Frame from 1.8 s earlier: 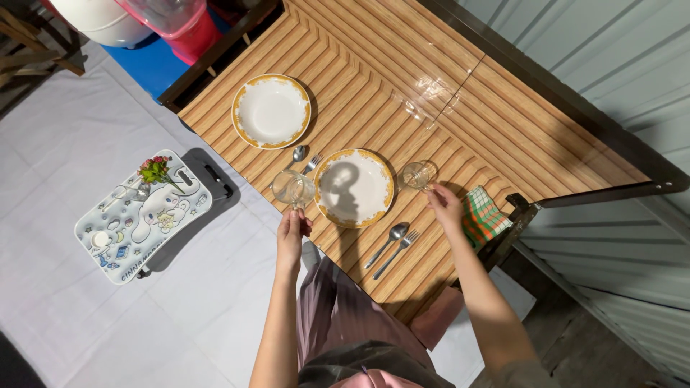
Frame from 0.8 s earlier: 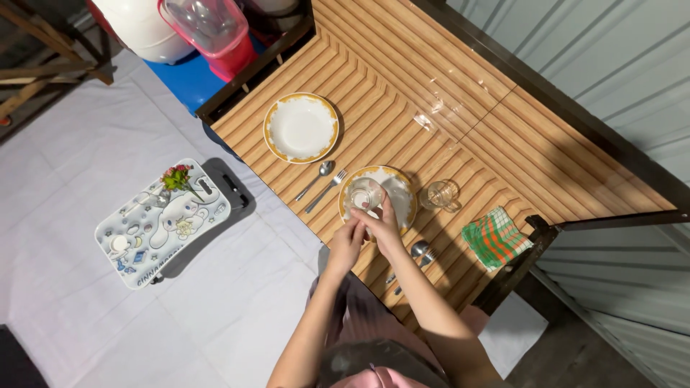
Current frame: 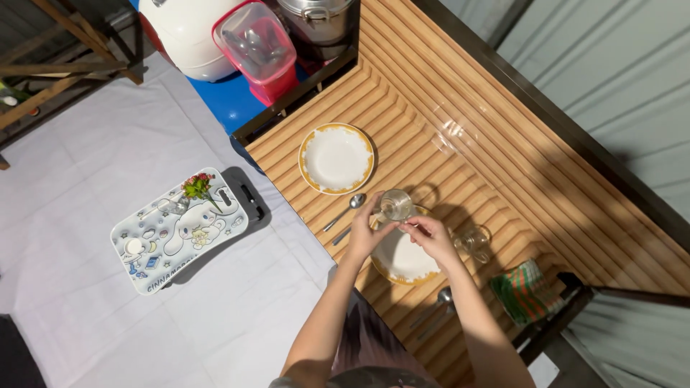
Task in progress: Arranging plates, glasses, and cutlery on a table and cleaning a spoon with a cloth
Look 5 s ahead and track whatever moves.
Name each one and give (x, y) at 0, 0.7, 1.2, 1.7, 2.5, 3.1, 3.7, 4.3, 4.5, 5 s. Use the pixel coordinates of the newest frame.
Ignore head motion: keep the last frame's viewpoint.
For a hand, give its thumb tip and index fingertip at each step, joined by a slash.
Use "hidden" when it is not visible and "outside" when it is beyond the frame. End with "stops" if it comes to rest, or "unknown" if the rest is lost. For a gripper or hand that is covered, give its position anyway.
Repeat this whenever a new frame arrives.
clear glass mug: (396, 206) (395, 148) (396, 141) (398, 139) (391, 139) stops
green and orange plaid cloth: (524, 292) (524, 292) (524, 292) (524, 292) (524, 292) (524, 292) (524, 292) (524, 292) (524, 292) (510, 285)
left hand: (401, 224)/(384, 188) (407, 168)/(399, 154) (414, 169)/(405, 153) (415, 176)/(406, 164) (359, 215)/(359, 206) (388, 287)/(392, 281) (392, 331)/(395, 324) (436, 333)/(441, 324) (457, 327)/(461, 320) (508, 315)/(495, 304)
right hand: (403, 224)/(403, 222) (402, 157)/(399, 158) (403, 149)/(400, 150) (407, 145)/(404, 146) (419, 241)/(416, 238) (438, 321)/(436, 317) (432, 361)/(432, 355) (503, 341)/(505, 334) (530, 334)/(536, 327) (536, 294)/(549, 279)

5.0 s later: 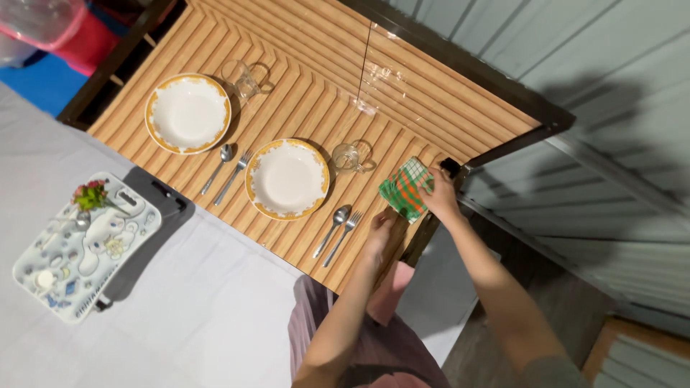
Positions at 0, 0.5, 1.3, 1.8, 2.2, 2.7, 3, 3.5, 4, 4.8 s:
green and orange plaid cloth: (408, 189) (407, 193) (401, 231) (346, 266) (324, 271) (300, 267) (336, 263) (362, 260) (369, 256) (378, 260)
metal spoon: (333, 228) (333, 228) (333, 228) (333, 228) (333, 228) (333, 228) (333, 228) (333, 228) (333, 228) (323, 217)
left hand: (394, 217)/(387, 211) (409, 195)/(397, 197) (323, 230)/(374, 226) (320, 288)/(323, 272) (288, 286)/(294, 271) (259, 299)/(266, 290) (299, 306)/(318, 303) (342, 284)/(334, 272) (313, 242)/(309, 236) (332, 239)/(327, 237)
right hand: (417, 188)/(427, 169) (414, 188)/(425, 175) (411, 222)/(424, 204) (357, 274)/(360, 258) (331, 284)/(349, 254) (371, 275)/(351, 253) (331, 272)/(338, 253) (341, 253)/(356, 251) (348, 238)/(362, 238) (365, 242)/(374, 242)

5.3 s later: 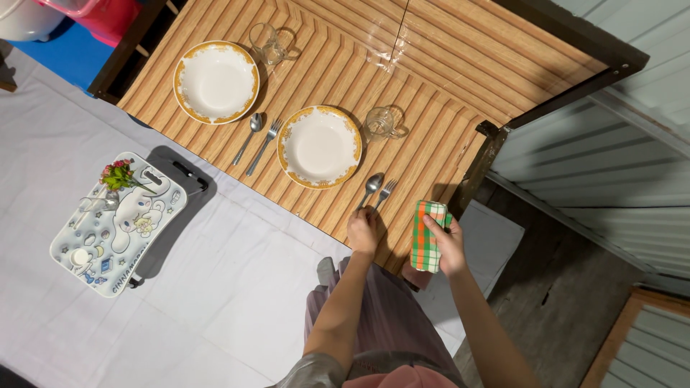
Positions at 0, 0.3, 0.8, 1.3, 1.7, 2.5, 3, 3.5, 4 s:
green and orange plaid cloth: (429, 235) (429, 235) (426, 236) (420, 227) (421, 180) (410, 209) (389, 226) (402, 211) (437, 184)
metal spoon: (369, 192) (368, 192) (367, 193) (375, 186) (392, 191) (377, 224) (366, 231) (377, 221) (400, 198)
left hand: (373, 216)/(368, 214) (373, 216)/(369, 213) (361, 204)/(357, 204) (368, 201)/(370, 206) (387, 218)/(393, 208) (364, 256)/(376, 246) (350, 257)/(362, 251) (362, 252)/(375, 243) (389, 232)/(401, 221)
right hand: (423, 215)/(431, 215) (423, 216)/(431, 214) (419, 217)/(428, 216) (407, 211)/(417, 206) (413, 191)/(421, 171) (401, 219)/(413, 203) (381, 234)/(389, 223) (394, 219)/(402, 209) (430, 193)/(442, 181)

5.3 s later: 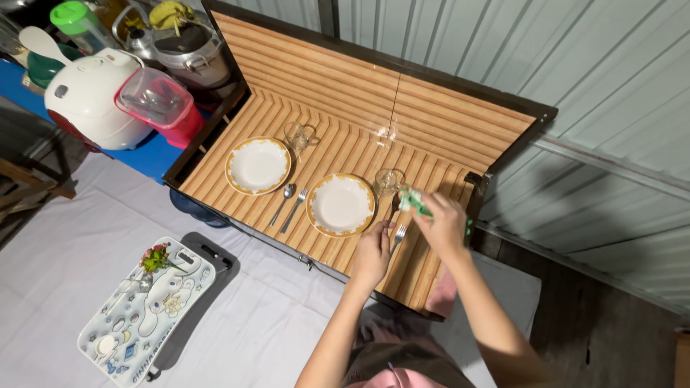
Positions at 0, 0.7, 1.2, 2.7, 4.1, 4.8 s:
green and orange plaid cloth: (415, 204) (407, 214) (410, 216) (403, 222) (446, 214) (473, 203)
metal spoon: (392, 212) (388, 216) (387, 218) (385, 221) (379, 198) (389, 209)
left hand: (385, 230)/(394, 225) (378, 235)/(389, 230) (377, 238)/(387, 233) (374, 237)/(386, 234) (357, 217)/(370, 218) (358, 226)/(371, 223)
right hand: (410, 210)/(416, 200) (403, 220)/(408, 213) (406, 220)/(412, 211) (396, 226)/(403, 219) (435, 194)/(448, 188) (458, 184)/(482, 178)

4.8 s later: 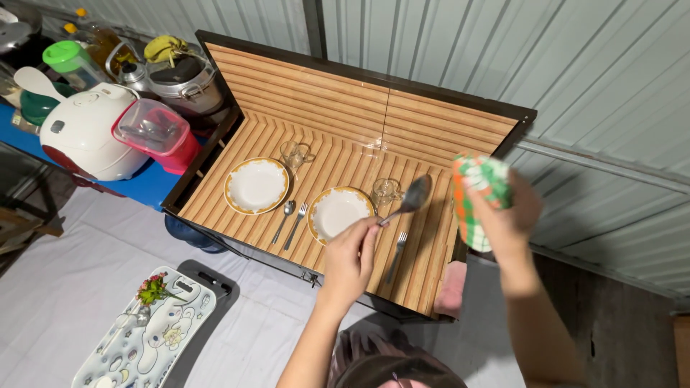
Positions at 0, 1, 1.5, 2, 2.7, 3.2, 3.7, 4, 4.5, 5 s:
green and orange plaid cloth: (478, 197) (446, 228) (456, 212) (437, 219) (440, 211) (458, 188) (444, 200) (455, 191) (435, 213) (456, 210)
metal spoon: (402, 208) (419, 203) (410, 210) (406, 200) (416, 194) (410, 202) (405, 202) (410, 203) (407, 195) (413, 207)
left hand: (375, 226)/(386, 223) (391, 229)/(399, 222) (385, 229)/(394, 223) (380, 224)/(389, 220) (394, 221)/(403, 222) (389, 224)/(398, 222) (390, 222)/(395, 218) (390, 223)/(398, 219) (387, 220)/(396, 216) (393, 228)/(401, 225)
right hand: (462, 182)/(483, 174) (435, 235)/(446, 228) (447, 205)/(460, 198) (417, 221)/(432, 210) (427, 210)/(438, 192) (446, 180)/(458, 169) (424, 200)/(442, 192) (440, 183)/(454, 171) (418, 219)/(429, 206) (439, 207)/(452, 199)

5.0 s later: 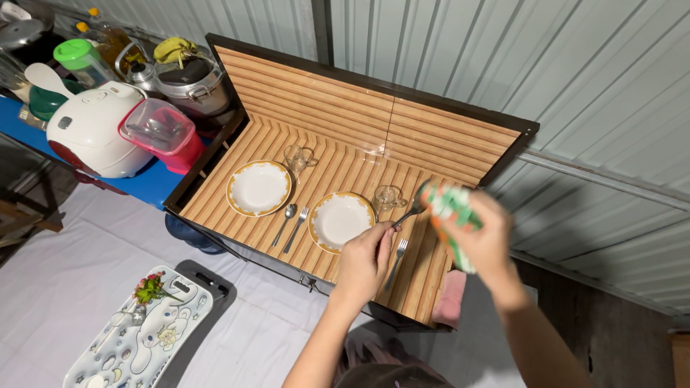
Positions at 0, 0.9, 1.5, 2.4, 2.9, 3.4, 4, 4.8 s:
green and orange plaid cloth: (453, 216) (444, 209) (458, 216) (450, 210) (457, 202) (438, 206) (471, 214) (425, 233)
metal spoon: (411, 211) (408, 208) (409, 200) (410, 207) (418, 204) (421, 191) (434, 201) (436, 196)
left hand: (390, 231)/(399, 228) (387, 228)/(397, 225) (388, 226)/(393, 224) (396, 228)/(404, 227) (394, 230)/(407, 233) (390, 231)/(404, 234) (405, 240)/(423, 239) (400, 230)/(386, 250)
right hand: (436, 212)/(449, 204) (429, 209)/(441, 201) (441, 211)/(459, 207) (437, 203)/(447, 184) (446, 196)/(459, 182) (432, 211)/(440, 200) (460, 191)/(475, 197) (409, 237)/(409, 212)

